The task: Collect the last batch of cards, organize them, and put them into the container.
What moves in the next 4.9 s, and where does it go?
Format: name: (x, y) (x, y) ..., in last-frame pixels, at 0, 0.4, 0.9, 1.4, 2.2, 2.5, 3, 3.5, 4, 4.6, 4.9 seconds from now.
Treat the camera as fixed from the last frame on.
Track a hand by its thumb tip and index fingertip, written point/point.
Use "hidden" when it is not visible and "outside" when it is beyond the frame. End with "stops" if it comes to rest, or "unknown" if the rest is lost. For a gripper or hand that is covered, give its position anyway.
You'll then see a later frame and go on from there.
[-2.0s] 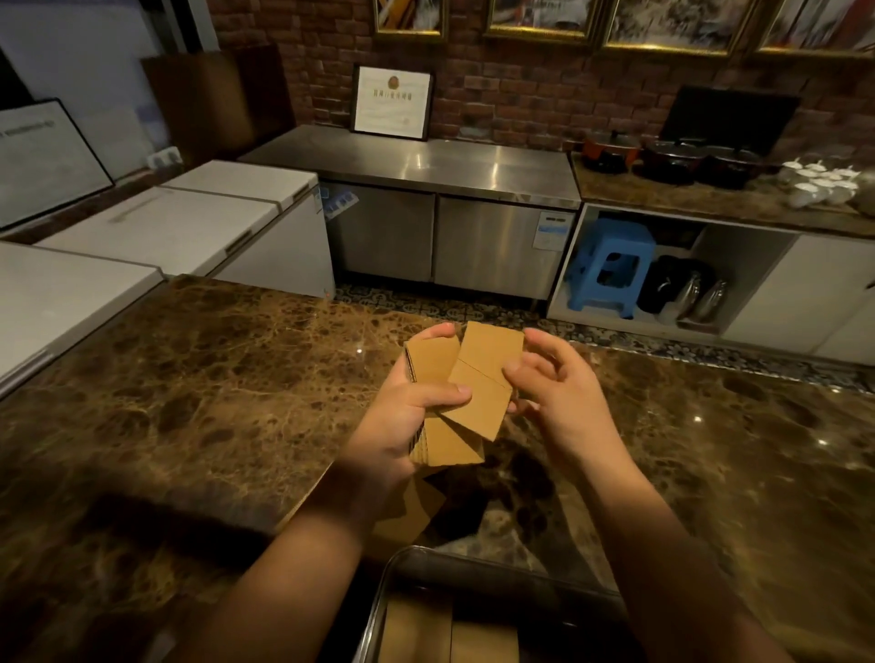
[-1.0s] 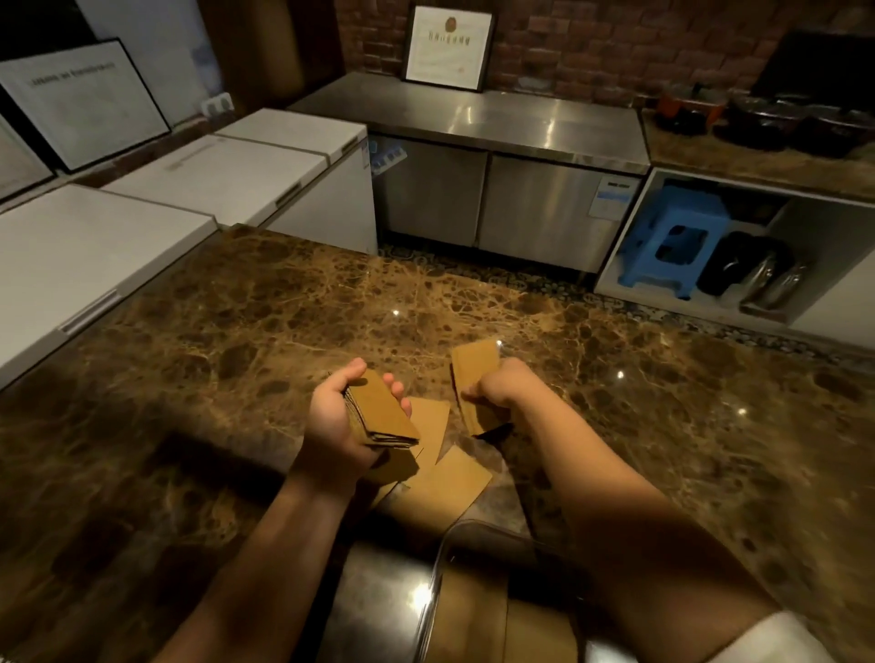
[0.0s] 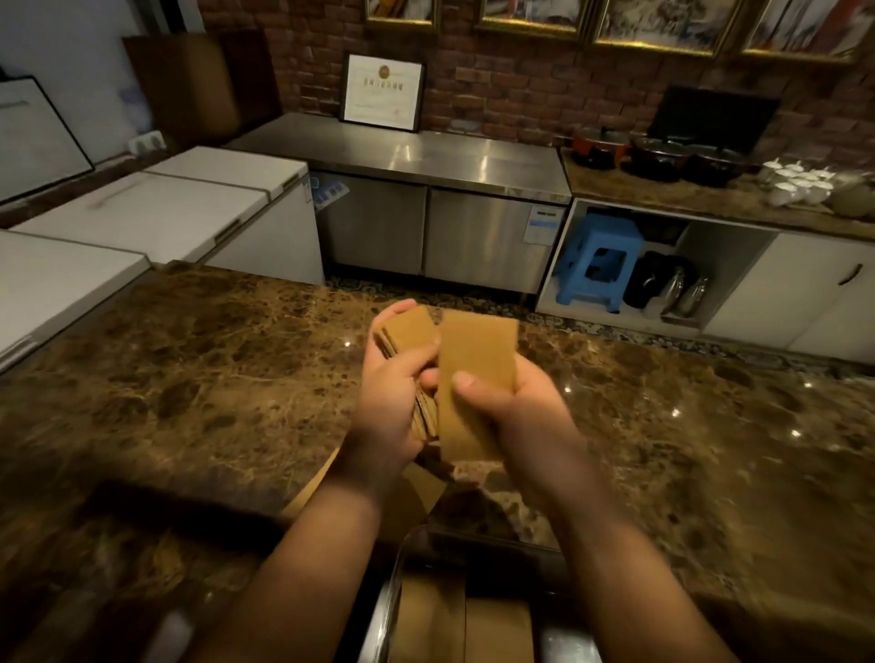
stack of brown cards: (413, 366) (428, 384) (393, 401) (258, 436) (302, 401) (370, 404) (360, 391) (385, 395) (392, 393) (416, 408) (343, 395)
small bunch of brown cards: (476, 384) (512, 374) (397, 392) hidden hidden hidden hidden hidden hidden hidden hidden
small bunch of brown cards: hidden hidden hidden (358, 468) (420, 361) (431, 357) (487, 360) (443, 389) (433, 370) hidden hidden
left hand: (433, 339)/(418, 306) (371, 317)/(430, 315) (390, 343)/(418, 347) (251, 398)/(248, 385) (299, 365)/(301, 342) (389, 374)/(401, 346) (367, 376)/(360, 314) (405, 385)/(395, 325) (392, 372)/(401, 335) (409, 354)/(419, 327) (346, 370)/(349, 335)
right hand: (458, 371)/(448, 346) (527, 338)/(472, 357) (384, 403)/(408, 346) (331, 478)/(406, 417) (439, 351)/(435, 332) (452, 347)/(448, 323) (494, 350)/(483, 327) (447, 361)/(435, 346) (478, 389)/(451, 383) (424, 373)/(437, 350) (404, 407)/(404, 380)

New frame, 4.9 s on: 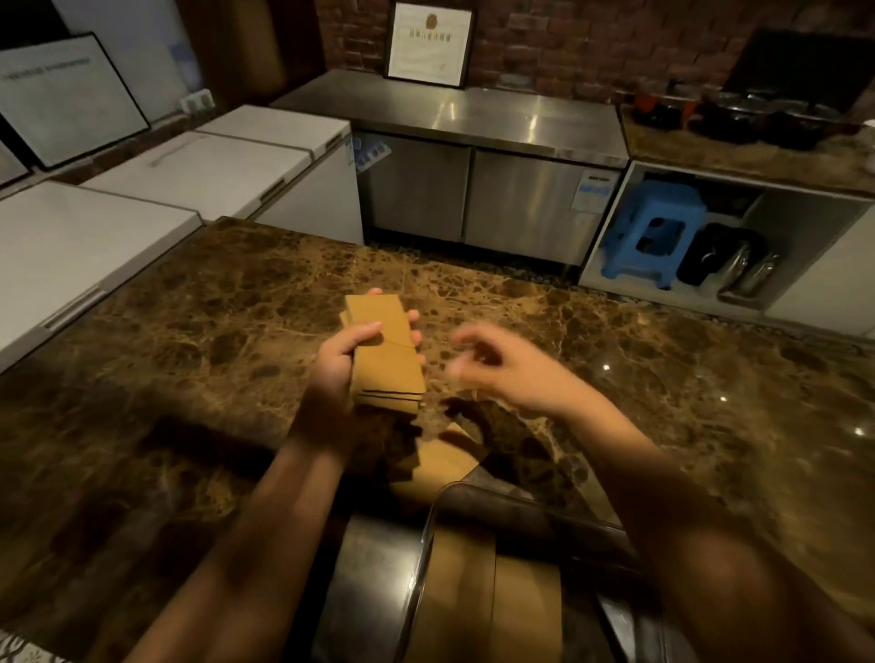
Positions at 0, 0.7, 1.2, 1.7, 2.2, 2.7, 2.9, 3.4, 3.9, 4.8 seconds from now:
stack of brown cards: (384, 350) (387, 356) (461, 348) (527, 374) (576, 328) (596, 380) (582, 395) (580, 395) (588, 384) (652, 523)
single brown card: (440, 463) (494, 358) (538, 360) hidden hidden hidden hidden hidden hidden hidden
left hand: (388, 324)/(391, 291) (383, 320)/(394, 294) (450, 283)/(484, 275) (534, 331)/(549, 312) (604, 336)/(567, 238) (582, 346)/(584, 358) (574, 359)/(572, 374) (552, 346)/(565, 344) (584, 353)/(587, 337) (653, 513)/(650, 450)
right hand: (444, 365)/(445, 340) (493, 364)/(484, 333) (550, 364)/(539, 333) (528, 319)/(581, 249) (594, 358)/(566, 342) (608, 405)/(624, 370) (600, 387)/(610, 385) (623, 377)/(601, 366) (578, 405)/(604, 380) (633, 582)/(664, 459)

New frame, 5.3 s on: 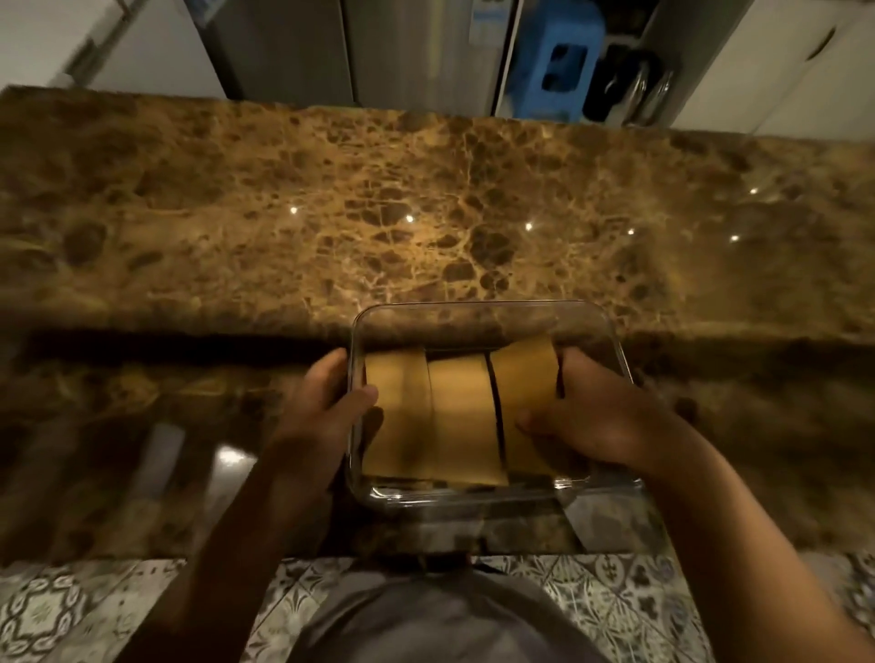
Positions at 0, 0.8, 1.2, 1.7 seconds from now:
stack of brown cards: (530, 406) (515, 365) stops
left hand: (368, 385)/(360, 347) (358, 333)/(378, 312) (361, 338)/(363, 303) (363, 312)/(357, 284)
right hand: (509, 421)/(529, 368) (486, 343)/(500, 336) (486, 351)/(507, 317) (502, 325)/(528, 278)

